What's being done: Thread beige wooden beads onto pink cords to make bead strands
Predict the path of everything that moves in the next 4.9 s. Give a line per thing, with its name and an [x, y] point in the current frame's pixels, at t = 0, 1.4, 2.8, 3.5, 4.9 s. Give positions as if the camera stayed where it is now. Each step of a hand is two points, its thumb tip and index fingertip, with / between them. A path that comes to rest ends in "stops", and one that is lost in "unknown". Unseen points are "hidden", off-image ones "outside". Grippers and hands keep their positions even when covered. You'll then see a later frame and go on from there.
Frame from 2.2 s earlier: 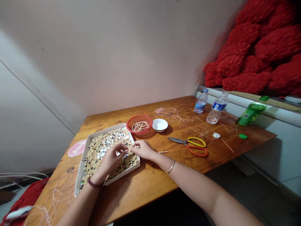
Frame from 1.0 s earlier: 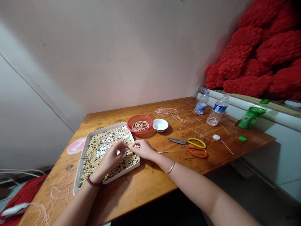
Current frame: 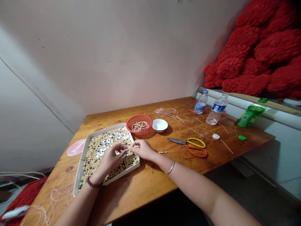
pink cord strung with beige beads: [161, 153] [162, 154] [159, 154] [160, 154] [145, 158]
left hand: [129, 149]/[127, 150] [128, 151]/[128, 150] [129, 151]/[129, 151] [126, 146]/[125, 147] [131, 150]/[134, 151]
right hand: [130, 148]/[130, 149] [131, 148]/[131, 150] [130, 148]/[133, 153] [133, 143]/[137, 151] [134, 140]/[130, 139]

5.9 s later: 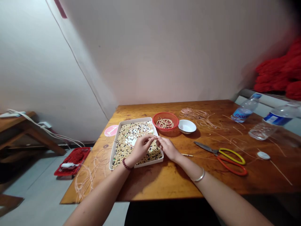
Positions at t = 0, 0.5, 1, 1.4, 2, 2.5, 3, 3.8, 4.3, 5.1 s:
pink cord strung with beige beads: [185, 154] [194, 157] [189, 156] [159, 140] [160, 139] [192, 157] [193, 157] [171, 147] [188, 156] [156, 137]
left hand: [156, 138]/[159, 139] [157, 140]/[157, 137] [158, 142]/[155, 142] [157, 142]/[154, 142] [158, 144]/[156, 143] [154, 140]/[155, 139] [155, 140]/[155, 139] [155, 142]/[155, 144] [156, 145]/[159, 143] [151, 135]/[151, 137]
right hand: [158, 137]/[158, 145] [160, 135]/[158, 137] [157, 136]/[154, 137] [161, 135]/[156, 136] [166, 131]/[167, 136] [158, 140]/[157, 141] [160, 137]/[161, 140] [171, 129]/[171, 123] [158, 139]/[157, 142] [159, 137]/[159, 141]

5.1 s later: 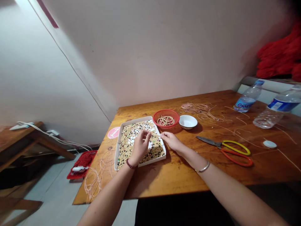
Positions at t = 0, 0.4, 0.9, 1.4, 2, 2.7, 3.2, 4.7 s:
pink cord strung with beige beads: [158, 136] [196, 152] [195, 152] [195, 151] [196, 149] [200, 147] [194, 139] [194, 139]
left hand: [151, 134]/[151, 136] [150, 131]/[152, 130] [149, 131]/[148, 133] [149, 131]/[147, 133] [156, 139]/[158, 138] [158, 141]/[157, 142] [155, 139]/[153, 141] [158, 143]/[159, 144]
right hand: [160, 135]/[160, 139] [159, 135]/[160, 139] [158, 135]/[160, 140] [159, 133]/[158, 138] [158, 136]/[160, 141] [161, 136]/[160, 134] [204, 114]/[204, 114] [157, 128]/[156, 129]

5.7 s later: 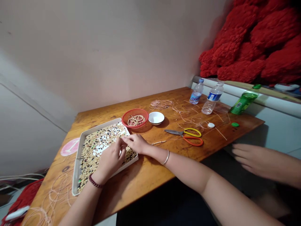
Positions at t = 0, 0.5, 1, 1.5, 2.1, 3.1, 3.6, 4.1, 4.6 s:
pink cord strung with beige beads: [157, 143] [161, 143] [161, 142] [160, 144] [158, 147] [139, 154] [145, 147] [149, 145] [152, 145]
left hand: [125, 147]/[124, 144] [119, 137]/[118, 140] [114, 136]/[115, 132] [112, 136]/[112, 137] [109, 139]/[109, 141] [114, 139]/[113, 141] [102, 137]/[102, 140] [99, 140]/[101, 139] [97, 141]/[99, 139]
right hand: [122, 139]/[127, 147] [123, 136]/[126, 140] [125, 135]/[125, 141] [125, 134]/[127, 140] [127, 129]/[126, 140] [124, 139]/[126, 143] [131, 135]/[133, 138] [136, 135]/[137, 137] [138, 135]/[139, 137]

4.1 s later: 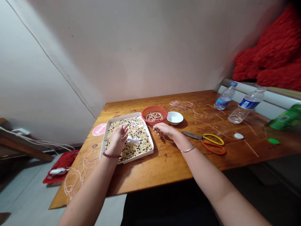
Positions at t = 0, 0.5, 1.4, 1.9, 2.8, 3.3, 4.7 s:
pink cord strung with beige beads: [166, 139] [168, 140] [160, 140] [158, 139] [158, 141] [163, 141] [169, 141]
left hand: [122, 126]/[124, 126] [121, 127]/[122, 126] [131, 125]/[130, 128] [126, 125]/[126, 128] [150, 140]/[150, 135] [141, 129]/[140, 134] [129, 122]/[131, 123]
right hand: [154, 128]/[154, 131] [155, 129]/[156, 131] [145, 128]/[145, 131] [152, 120]/[153, 123] [149, 128]/[148, 131] [152, 125]/[153, 129] [200, 135]/[194, 132]

